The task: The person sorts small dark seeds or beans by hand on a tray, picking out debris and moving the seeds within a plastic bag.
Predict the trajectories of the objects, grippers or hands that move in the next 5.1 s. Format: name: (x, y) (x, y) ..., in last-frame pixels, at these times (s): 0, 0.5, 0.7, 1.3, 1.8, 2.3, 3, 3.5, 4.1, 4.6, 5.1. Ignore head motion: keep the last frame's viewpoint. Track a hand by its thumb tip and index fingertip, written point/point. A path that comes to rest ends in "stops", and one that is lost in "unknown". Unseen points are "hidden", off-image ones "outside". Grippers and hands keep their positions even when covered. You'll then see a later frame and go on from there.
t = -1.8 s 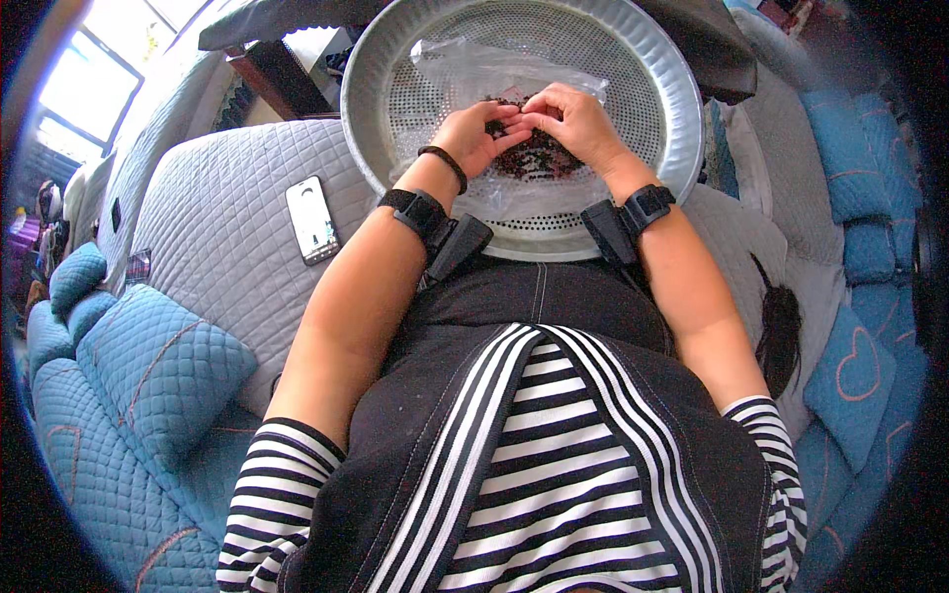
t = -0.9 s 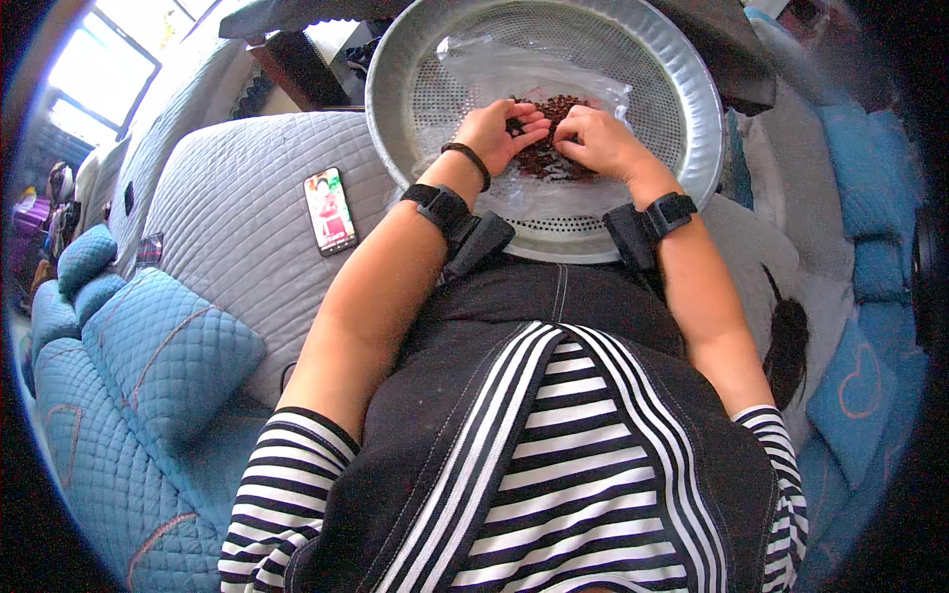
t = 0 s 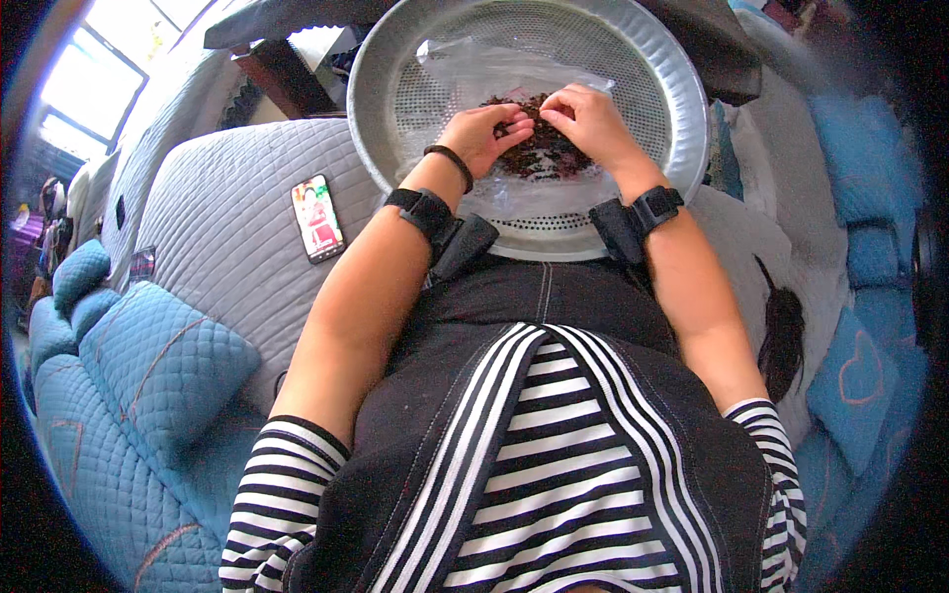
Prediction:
right hand: (547, 114)/(550, 107) (551, 157)/(546, 145) (547, 175)/(540, 157) (544, 140)/(540, 133) (535, 119)/(528, 107) (536, 132)/(534, 119) (541, 173)/(536, 159) (542, 119)/(542, 111) (542, 171)/(538, 154) (543, 153)/(541, 145) (534, 120)/(528, 111)

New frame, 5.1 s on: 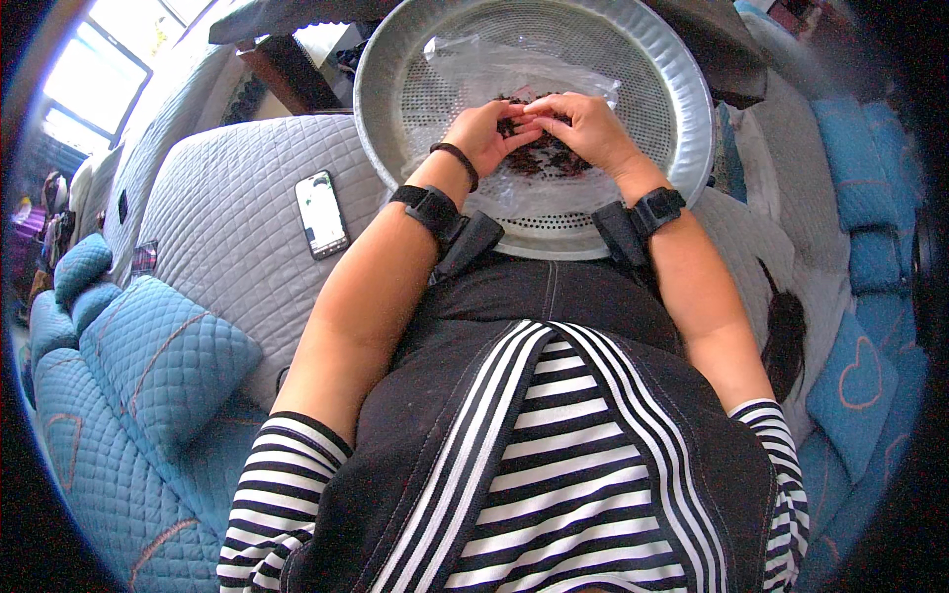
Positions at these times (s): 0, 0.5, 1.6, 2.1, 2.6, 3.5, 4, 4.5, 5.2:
pile of reddish-brown seeds: (546, 148) (540, 132) (548, 148) (540, 128) (540, 140) (540, 136) (540, 134) (546, 148) (539, 131)
right hand: (541, 119)/(535, 109) (550, 168)/(546, 154) (538, 117)/(535, 107) (547, 175)/(544, 157) (546, 138)/(548, 132) (544, 144)/(549, 133) (550, 162)/(549, 153) (545, 113)/(540, 105) (552, 170)/(544, 153)

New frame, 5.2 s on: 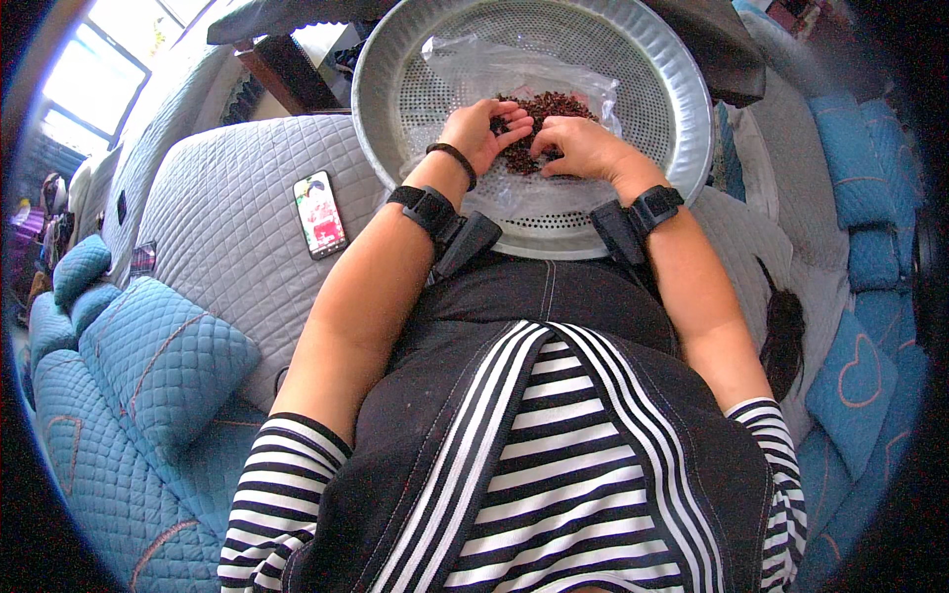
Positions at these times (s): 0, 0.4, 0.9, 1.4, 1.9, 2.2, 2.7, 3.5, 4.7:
left hand: (497, 101)/(515, 107) (500, 103)/(516, 107) (510, 105)/(524, 111) (499, 101)/(517, 107) (498, 100)/(514, 105) (493, 100)/(513, 105) (481, 97)/(497, 98) (494, 100)/(510, 104) (504, 102)/(521, 110)
right hand: (550, 169)/(542, 152) (547, 169)/(541, 157) (540, 111)/(539, 104) (564, 105)/(560, 100) (568, 133)/(571, 126) (567, 145)/(570, 132) (556, 124)/(549, 120) (556, 146)/(549, 131) (546, 105)/(550, 103)

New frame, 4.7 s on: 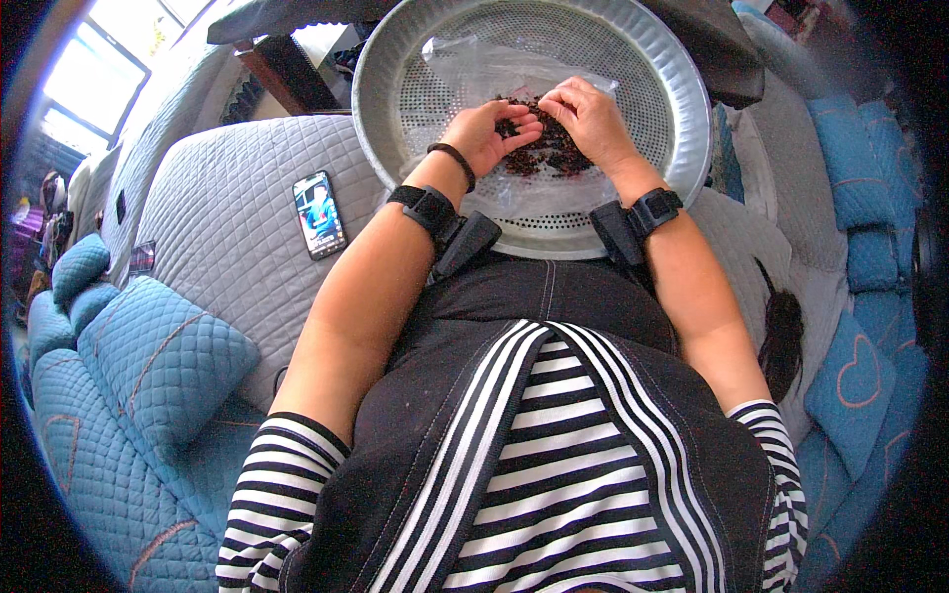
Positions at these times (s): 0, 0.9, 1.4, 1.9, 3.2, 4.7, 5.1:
right hand: (546, 106)/(550, 104) (549, 149)/(545, 132) (548, 121)/(552, 114) (548, 120)/(550, 115) (550, 127)/(554, 120) (551, 127)/(552, 119) (548, 117)/(546, 105)

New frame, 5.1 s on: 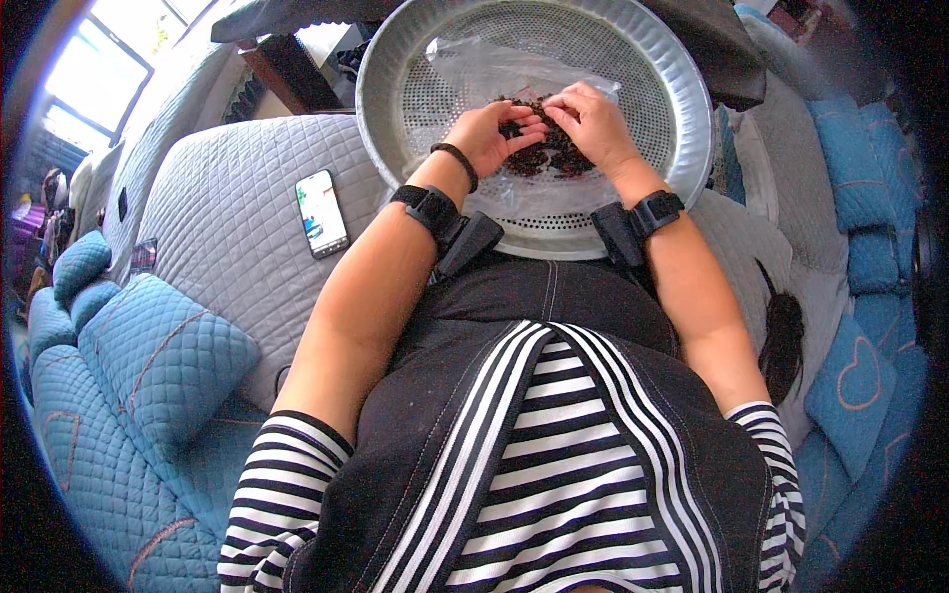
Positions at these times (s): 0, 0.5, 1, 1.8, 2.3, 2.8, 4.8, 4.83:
right hand: (550, 118)/(548, 106) (549, 146)/(548, 133) (549, 118)/(551, 112) (550, 146)/(548, 132) (549, 123)/(554, 118) (550, 142)/(549, 129) stops

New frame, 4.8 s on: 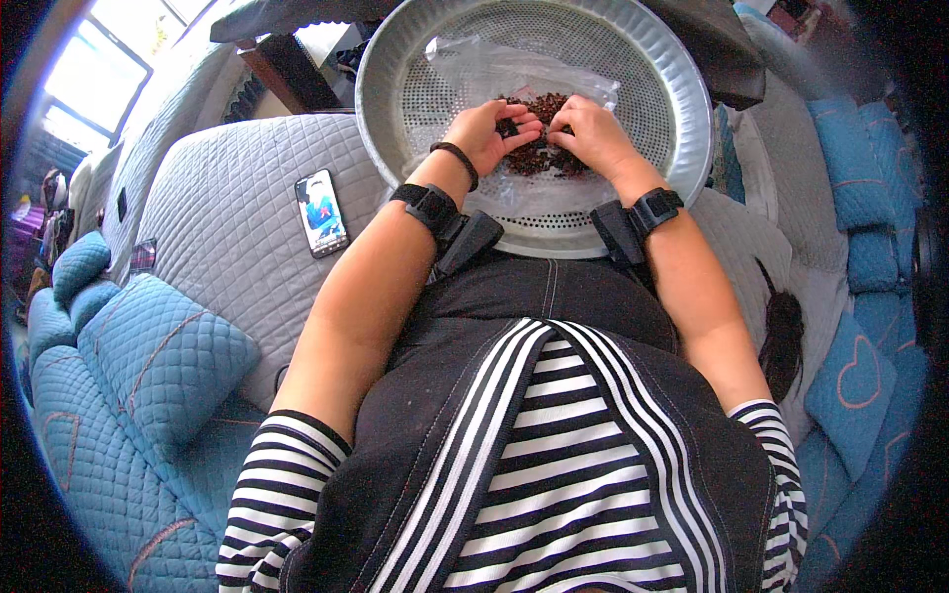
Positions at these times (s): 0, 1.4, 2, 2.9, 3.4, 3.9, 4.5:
small handful of dark seeds: (507, 127) (506, 128) (505, 125) (502, 126) (482, 115) (474, 115) (471, 113)
left hand: (504, 102)/(522, 110) (506, 104)/(522, 110) (502, 102)/(518, 108) (494, 98)/(516, 106) (465, 93)/(489, 94) (456, 93)/(478, 92) (453, 92)/(472, 92)
right hand: (553, 139)/(556, 129) (554, 142)/(560, 132) (553, 119)/(561, 116) (561, 166)/(556, 152) (587, 96)/(579, 89) (585, 106)/(573, 105) (579, 119)/(569, 125)

